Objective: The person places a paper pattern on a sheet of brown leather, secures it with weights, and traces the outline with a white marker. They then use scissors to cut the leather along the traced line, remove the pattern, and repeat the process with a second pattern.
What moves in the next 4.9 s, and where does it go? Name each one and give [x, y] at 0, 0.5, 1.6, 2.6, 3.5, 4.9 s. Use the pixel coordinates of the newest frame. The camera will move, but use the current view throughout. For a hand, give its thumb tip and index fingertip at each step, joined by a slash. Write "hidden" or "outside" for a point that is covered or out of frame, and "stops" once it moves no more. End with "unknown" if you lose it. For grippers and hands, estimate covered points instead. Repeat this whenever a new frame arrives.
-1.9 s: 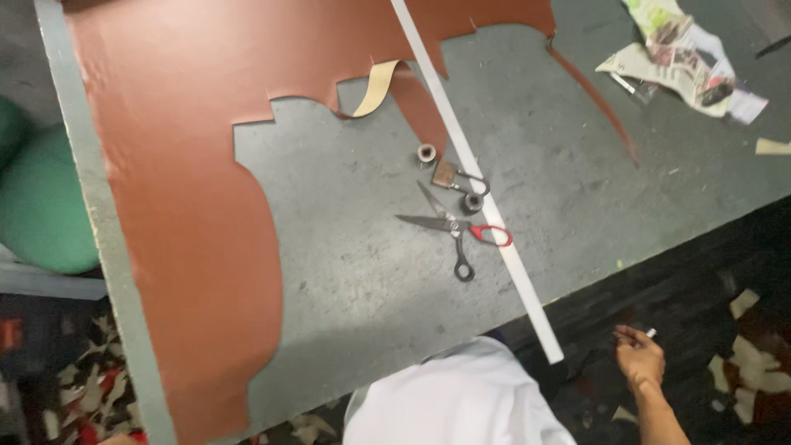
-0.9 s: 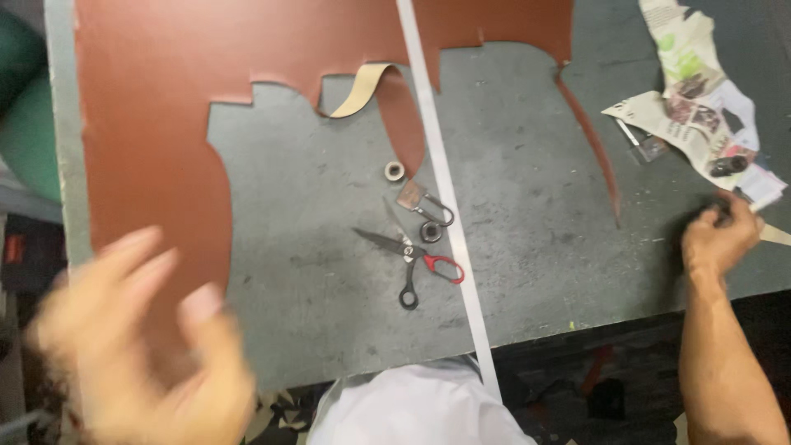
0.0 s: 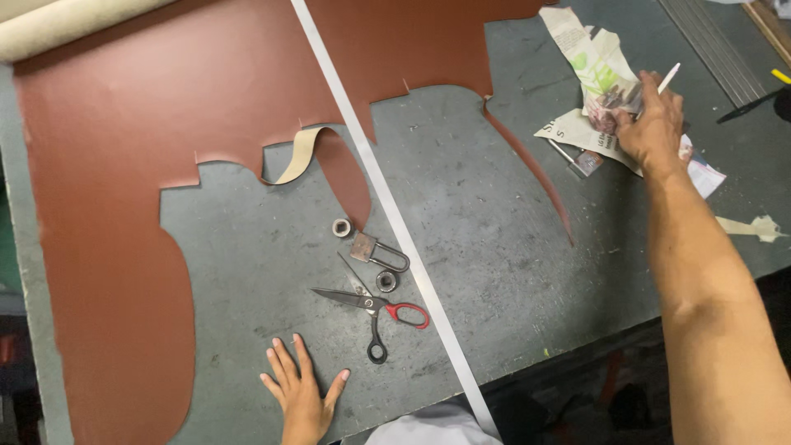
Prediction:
long curved newspaper pattern: [604, 77] [495, 97] [195, 334] [169, 277] [182, 278] [172, 287]
white marker pen: [666, 80] [524, 122] [216, 359] [200, 355] [200, 365] [180, 389]
left hand: [347, 374]/[294, 339] [347, 366]/[289, 335] [174, 375]/[174, 350] [132, 289]/[104, 260] [130, 237]/[130, 204] [175, 325]/[160, 283]
right hand: [615, 109]/[637, 66] [492, 121]/[496, 105] [192, 388]/[194, 357] [173, 358]/[183, 351] [170, 375]/[184, 364] [154, 410]/[169, 403]

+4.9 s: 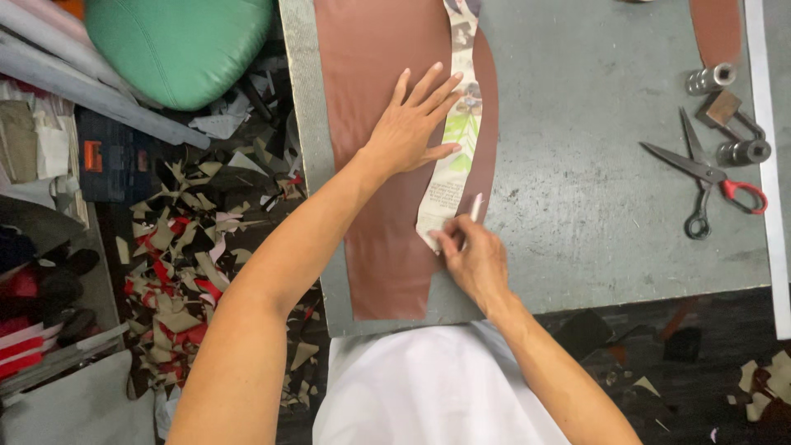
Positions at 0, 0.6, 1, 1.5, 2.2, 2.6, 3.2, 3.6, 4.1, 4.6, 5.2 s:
long curved newspaper pattern: [465, 101] [464, 104] [464, 104] [462, 107] [457, 97] [458, 92] [459, 96] [458, 83] [494, 89] [596, 117] [589, 115]
white marker pen: [472, 218] [481, 197] [481, 195] [482, 194] [483, 188] [485, 185] [485, 185] [486, 183] [544, 188] [765, 206] outside
left hand: [457, 149]/[458, 92] [430, 210]/[451, 161] [419, 225]/[438, 174] [410, 227]/[460, 138] [459, 115]/[459, 59] [459, 117]/[457, 33] [451, 131]/[457, 34] [443, 126]/[455, 40] [488, 128]/[495, 49] [583, 158]/[604, 79] [569, 175]/[548, 118]
right hand: [437, 233]/[452, 230] [438, 234]/[455, 186] [439, 236]/[455, 185] [439, 248]/[456, 185] [445, 246]/[462, 176] [448, 245]/[464, 173] [447, 248]/[464, 175] [458, 220]/[465, 181] [524, 206]/[521, 194] [731, 211]/[724, 198] [774, 144]/[769, 134]

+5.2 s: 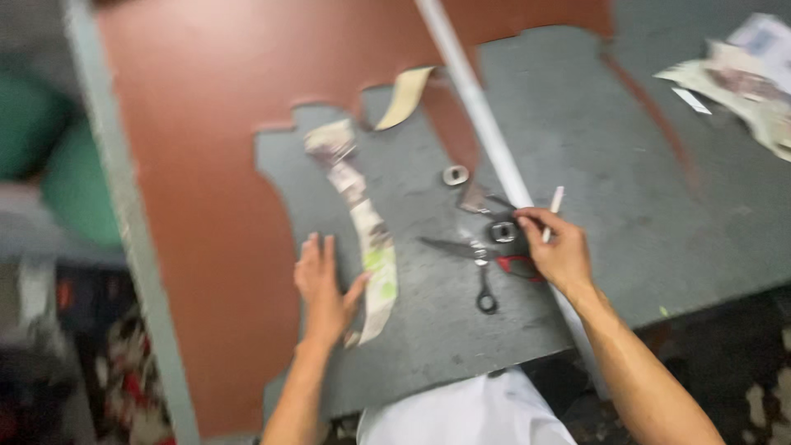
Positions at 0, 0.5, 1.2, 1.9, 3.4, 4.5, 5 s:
long curved newspaper pattern: [370, 226] [403, 262] [388, 272] [308, 292] [291, 259] [268, 241] [252, 276]
white marker pen: [552, 214] [725, 138] [558, 174] [444, 260] [381, 275] [301, 334] [266, 397]
left hand: [369, 278]/[329, 239] [430, 315]/[394, 276] [397, 299]/[385, 271] [319, 326]/[297, 280] [216, 261]/[237, 232] [284, 259]/[267, 199] [269, 307]/[262, 237]
right hand: [521, 222]/[517, 213] [705, 127]/[698, 118] [527, 183]/[520, 175] [416, 274]/[416, 257] [361, 313]/[352, 292] [265, 343]/[277, 339] [238, 426]/[252, 412]

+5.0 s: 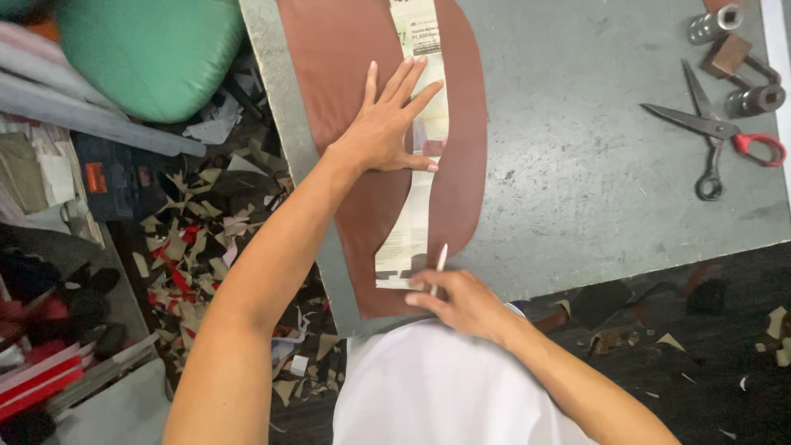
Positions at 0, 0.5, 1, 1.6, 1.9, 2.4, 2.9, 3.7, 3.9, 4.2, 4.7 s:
long curved newspaper pattern: [430, 130] [435, 133] [436, 124] [427, 129] [428, 126] [427, 128] [425, 135] [427, 126] [426, 127] [421, 117] [524, 31]
white marker pen: [439, 269] [456, 234] [446, 236] [446, 238] [446, 237] [449, 237] [449, 236] [539, 228] [657, 228] outside outside
left hand: [432, 174]/[440, 81] [434, 185]/[447, 92] [449, 105]/[450, 44] [434, 120]/[428, 37] [434, 120]/[429, 32] [436, 116]/[431, 19] [393, 276]/[399, 245] [407, 250]/[396, 219] [411, 210]/[400, 167] [407, 189]/[400, 164] [555, 18]/outside
right hand: [413, 296]/[418, 285] [417, 259]/[440, 252] [404, 267]/[430, 255] [403, 277]/[429, 256] [402, 277]/[429, 255] [402, 277]/[429, 253] [407, 270]/[430, 251] [501, 240]/[507, 236] [603, 228]/[611, 224] outside outside

